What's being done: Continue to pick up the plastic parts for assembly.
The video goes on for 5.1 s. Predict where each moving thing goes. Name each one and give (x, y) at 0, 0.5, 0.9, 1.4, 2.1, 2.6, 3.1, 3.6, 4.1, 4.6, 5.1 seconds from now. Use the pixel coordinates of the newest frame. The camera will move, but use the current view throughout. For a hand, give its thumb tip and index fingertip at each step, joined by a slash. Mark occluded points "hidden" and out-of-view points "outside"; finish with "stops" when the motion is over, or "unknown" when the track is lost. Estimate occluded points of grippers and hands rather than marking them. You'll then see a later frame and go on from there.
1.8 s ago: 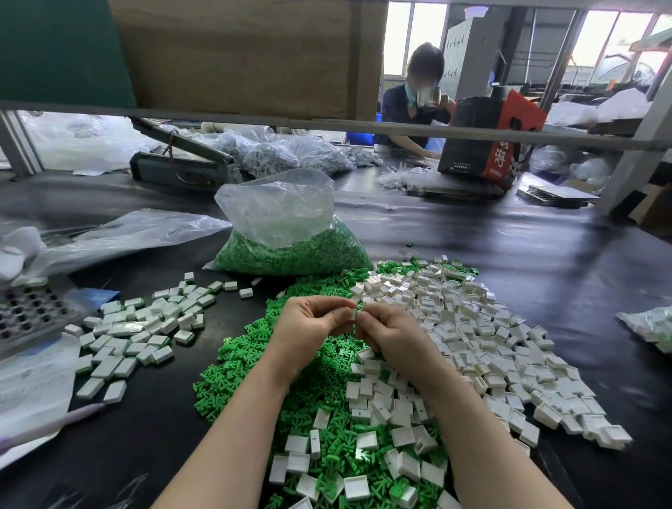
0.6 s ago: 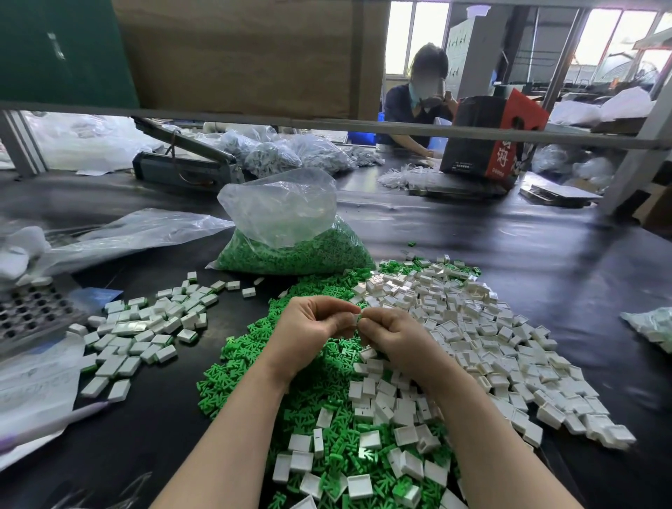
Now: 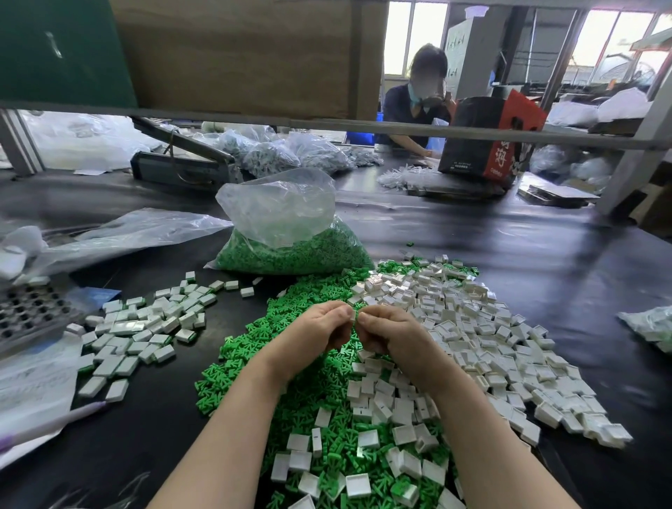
white plastic housing: (353, 314) hidden hidden hidden (355, 304) (365, 300) (367, 304) (367, 303) (370, 312) (370, 305) (370, 304)
green plastic clip: (357, 310) hidden hidden hidden (359, 303) (367, 303) (369, 307) (369, 308) (373, 315) (372, 311) (372, 307)
left hand: (352, 307)/(350, 330) (356, 316)/(355, 333) (358, 318)/(355, 336) (355, 316)/(355, 336) (357, 309)/(359, 305) (363, 309)/(367, 300) (365, 312)/(371, 301) (367, 312)/(372, 301) (368, 314)/(376, 306) (365, 309)/(370, 299) (366, 310)/(372, 299)
right hand: (358, 319)/(366, 338) (355, 324)/(362, 342) (355, 328)/(361, 343) (354, 326)/(364, 342) (367, 296)/(365, 331) (369, 285)/(348, 327) (368, 290)/(358, 320) (367, 289)/(359, 325) (363, 296)/(359, 323) (371, 290)/(354, 319) (374, 290)/(353, 317)

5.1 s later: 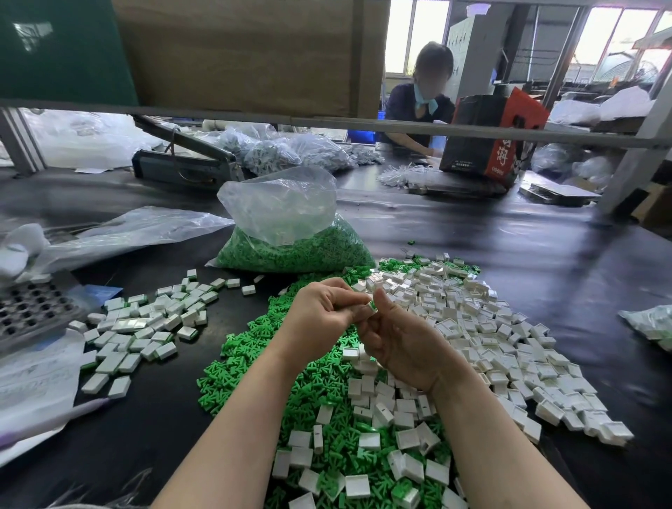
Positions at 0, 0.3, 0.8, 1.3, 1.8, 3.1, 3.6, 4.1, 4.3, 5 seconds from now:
white plastic housing: (372, 302) (369, 301) (370, 301) (366, 300) (368, 298) hidden hidden (358, 293) (356, 297) (360, 304)
green plastic clip: (373, 305) (373, 302) (372, 301) (372, 300) (371, 299) hidden hidden (360, 291) (359, 298) hidden
left hand: (367, 308)/(373, 297) (365, 307)/(371, 297) (366, 307)/(372, 297) (365, 305)/(371, 297) (368, 305)/(374, 298) (365, 305)/(367, 313) (367, 305)/(366, 314) (356, 294)/(363, 295) (354, 297)/(362, 294) (346, 303)/(360, 300)
right hand: (375, 288)/(355, 315) (381, 280)/(359, 322) (373, 285)/(358, 317) (371, 290)/(350, 309) (373, 283)/(356, 318) (357, 297)/(339, 312) (362, 290)/(338, 314) (365, 297)/(358, 305) (362, 304)/(361, 304) (367, 308)/(367, 317)

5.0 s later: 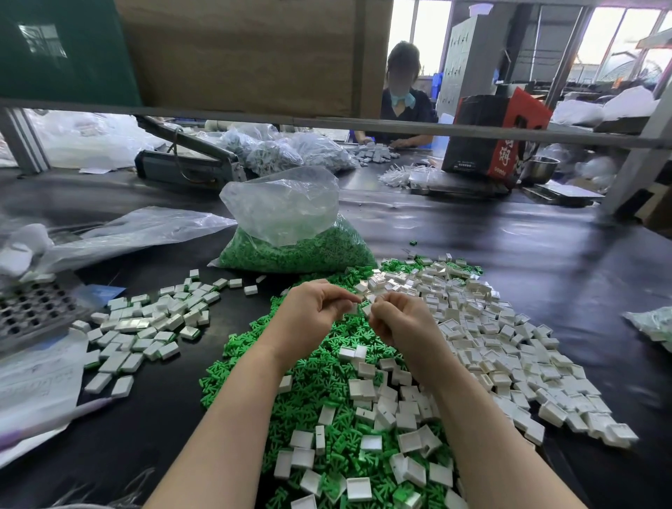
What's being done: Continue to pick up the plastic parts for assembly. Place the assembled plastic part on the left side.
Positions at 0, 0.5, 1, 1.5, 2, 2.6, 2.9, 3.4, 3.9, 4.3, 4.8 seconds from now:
white plastic housing: (348, 353) (348, 353) (348, 353) (348, 353) (348, 353) (348, 353) (348, 353) (348, 353) (348, 353) (360, 361) (356, 300)
green plastic clip: hidden hidden hidden hidden hidden hidden (343, 309) (351, 309) (366, 300) (377, 293) (370, 291)
left hand: (348, 303)/(363, 300) (353, 307)/(365, 301) (308, 285)/(311, 284) (175, 311)/(174, 311) (319, 308)/(316, 300) (343, 321)/(344, 324) (342, 305)/(342, 317) (347, 306)/(350, 295) (362, 336)/(361, 325) (361, 361)/(365, 355) (362, 305)/(360, 299)
right hand: (369, 307)/(369, 317) (360, 316)/(362, 326) (361, 309)/(367, 318) (409, 315)/(416, 305) (416, 315)/(418, 307) (393, 307)/(397, 299) (349, 313)/(347, 306) (355, 312)/(350, 304) (369, 305)/(361, 294) (377, 297)/(377, 290) (375, 293)/(374, 287)

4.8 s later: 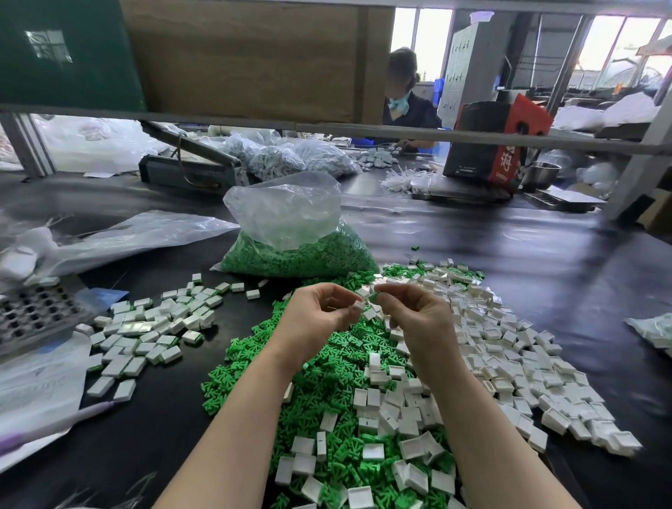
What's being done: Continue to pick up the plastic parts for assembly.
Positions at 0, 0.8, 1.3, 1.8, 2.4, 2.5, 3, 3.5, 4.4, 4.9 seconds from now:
white plastic housing: (359, 305) (349, 294) (362, 299) (362, 300) (353, 311) (353, 310) hidden hidden (359, 306) hidden
green plastic clip: (372, 296) (370, 294) (370, 293) (367, 299) (361, 311) (362, 310) (361, 325) (360, 331) (366, 309) (362, 310)
left hand: (364, 310)/(362, 304) (357, 299)/(353, 287) (369, 299)/(365, 300) (362, 304)/(360, 301) (355, 310)/(353, 329) (357, 311)/(354, 328) (360, 321)/(353, 338) (360, 330)/(354, 345) (356, 306)/(354, 323) (356, 312)/(349, 330)
right hand: (377, 298)/(376, 293) (376, 294)/(374, 296) (378, 294)/(375, 296) (371, 303)/(370, 304) (363, 313)/(362, 322) (362, 314)/(362, 329) (362, 327)/(367, 341) (358, 335)/(363, 347) (371, 309)/(375, 322) (364, 314)/(365, 327)

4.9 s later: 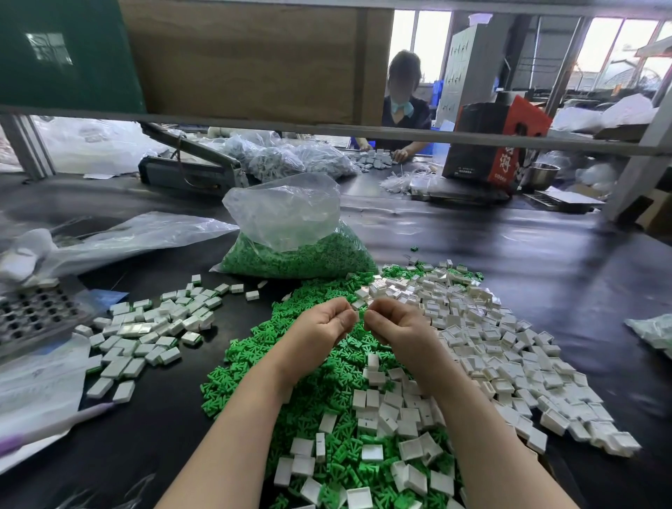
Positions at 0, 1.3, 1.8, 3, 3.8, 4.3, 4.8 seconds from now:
left hand: (355, 313)/(349, 331) (359, 331)/(354, 345) (358, 324)/(355, 342) (369, 310)/(373, 302) (363, 309)/(369, 316) (370, 308)/(374, 316) (373, 308)/(373, 317)
right hand: (363, 315)/(364, 328) (356, 335)/(367, 351) (353, 329)/(363, 345) (372, 297)/(358, 317) (363, 300)/(346, 320) (368, 294)/(348, 314) (368, 299)/(349, 317)

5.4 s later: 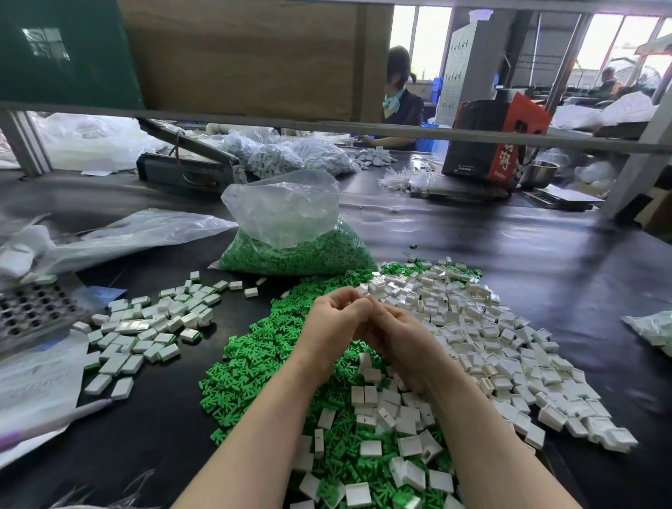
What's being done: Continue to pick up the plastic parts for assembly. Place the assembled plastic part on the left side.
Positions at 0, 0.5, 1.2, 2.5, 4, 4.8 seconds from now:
white plastic housing: hidden (372, 300) (201, 310) (198, 321) stops
left hand: (369, 309)/(371, 317) (379, 306)/(381, 305) (201, 310)/(192, 308) (345, 301)/(347, 292) (348, 305)/(347, 288) (344, 297)/(342, 292)
right hand: (361, 295)/(346, 319) (380, 283)/(359, 314) (397, 296)/(399, 299) (354, 323)/(346, 308) (369, 300)/(360, 286) (368, 297)/(367, 288)

